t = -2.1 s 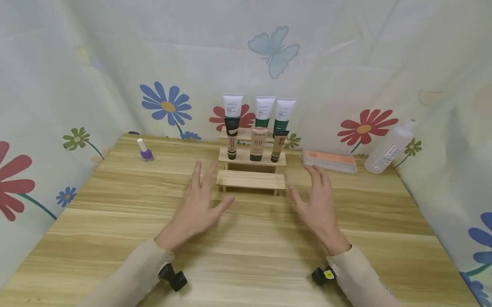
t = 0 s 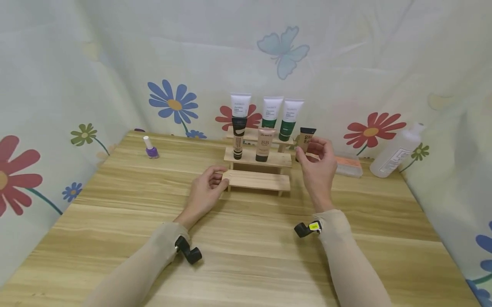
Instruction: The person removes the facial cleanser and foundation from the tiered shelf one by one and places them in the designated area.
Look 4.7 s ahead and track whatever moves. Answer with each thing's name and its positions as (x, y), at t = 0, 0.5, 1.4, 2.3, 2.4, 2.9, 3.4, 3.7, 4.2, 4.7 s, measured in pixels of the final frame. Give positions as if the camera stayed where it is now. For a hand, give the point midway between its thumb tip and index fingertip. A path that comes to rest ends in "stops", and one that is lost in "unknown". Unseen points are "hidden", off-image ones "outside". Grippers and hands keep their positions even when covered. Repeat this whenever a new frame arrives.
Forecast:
tan foundation tube with black cap: (304, 143) (342, 144) (386, 162) (383, 189) (381, 191) (380, 193) (382, 194) (382, 201) stops
right hand: (297, 143) (333, 144) (374, 162) (374, 189) (372, 191) (371, 192) (375, 191) (378, 188) (388, 181) (353, 166)

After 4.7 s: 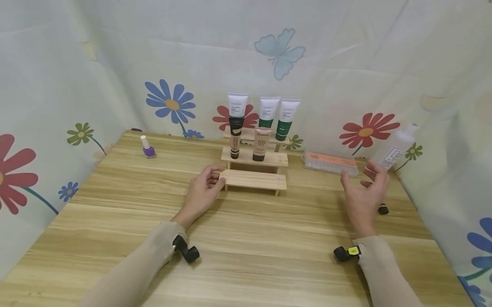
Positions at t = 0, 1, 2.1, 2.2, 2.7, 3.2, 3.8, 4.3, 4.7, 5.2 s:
pink BB cream tube: (261, 144) (261, 144) (262, 143) (262, 143) (265, 143) (273, 139) (295, 139) (334, 148) (355, 159) (359, 176)
right hand: (348, 166) (284, 142) (256, 143) (256, 142) (258, 143) (267, 139) (288, 139) (326, 147) (346, 158) (351, 176)

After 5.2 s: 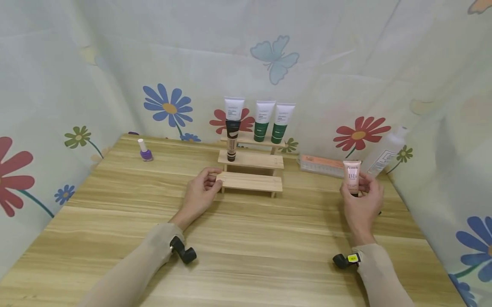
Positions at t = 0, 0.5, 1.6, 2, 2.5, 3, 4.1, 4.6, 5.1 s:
pink BB cream tube: (352, 177) (350, 183) (343, 190) (343, 191) (345, 192) stops
right hand: (344, 177) (342, 184) (337, 190) (338, 191) (339, 190) (343, 185) (282, 150) (245, 143) (230, 141)

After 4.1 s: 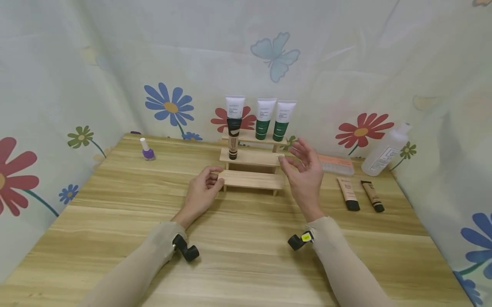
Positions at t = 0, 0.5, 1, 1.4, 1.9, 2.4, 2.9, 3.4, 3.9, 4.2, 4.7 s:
black and beige concealer tube: (234, 139) (234, 139) (234, 139) (234, 139) (248, 139) (284, 140) (318, 153) (329, 165) (326, 172) (323, 177) (321, 184)
right hand: (284, 148) (247, 141) (232, 140) (230, 139) (243, 140) (279, 143) (311, 154) (321, 164) (320, 172) (315, 175) (313, 181)

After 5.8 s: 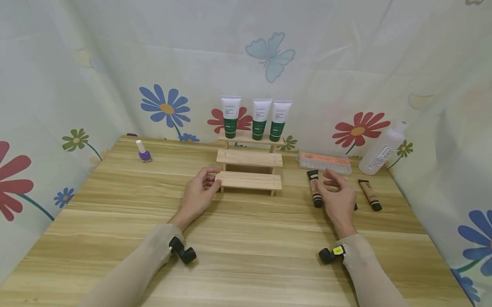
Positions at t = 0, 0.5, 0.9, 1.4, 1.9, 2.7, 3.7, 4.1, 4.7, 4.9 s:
white and green facial cleanser tube: (279, 121) (279, 121) (279, 121) (279, 121) (279, 119) (284, 119) (325, 123) (350, 132) (391, 166) (395, 178)
right hand: (315, 174) (312, 160) (297, 137) (277, 123) (274, 122) (278, 123) (316, 128) (341, 137) (382, 168) (385, 180)

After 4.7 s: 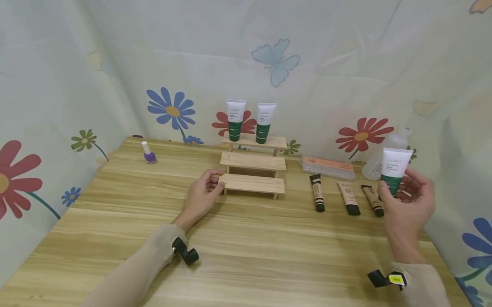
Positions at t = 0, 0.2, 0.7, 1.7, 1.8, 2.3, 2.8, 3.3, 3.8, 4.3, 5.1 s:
white and green facial cleanser tube: (394, 171) (397, 183) (395, 209) (389, 237) (388, 237) (387, 239) (391, 240) (391, 246) stops
right hand: (385, 173) (388, 185) (387, 211) (384, 237) (383, 237) (382, 238) (390, 235) (398, 213) (362, 172) (315, 140) (273, 119)

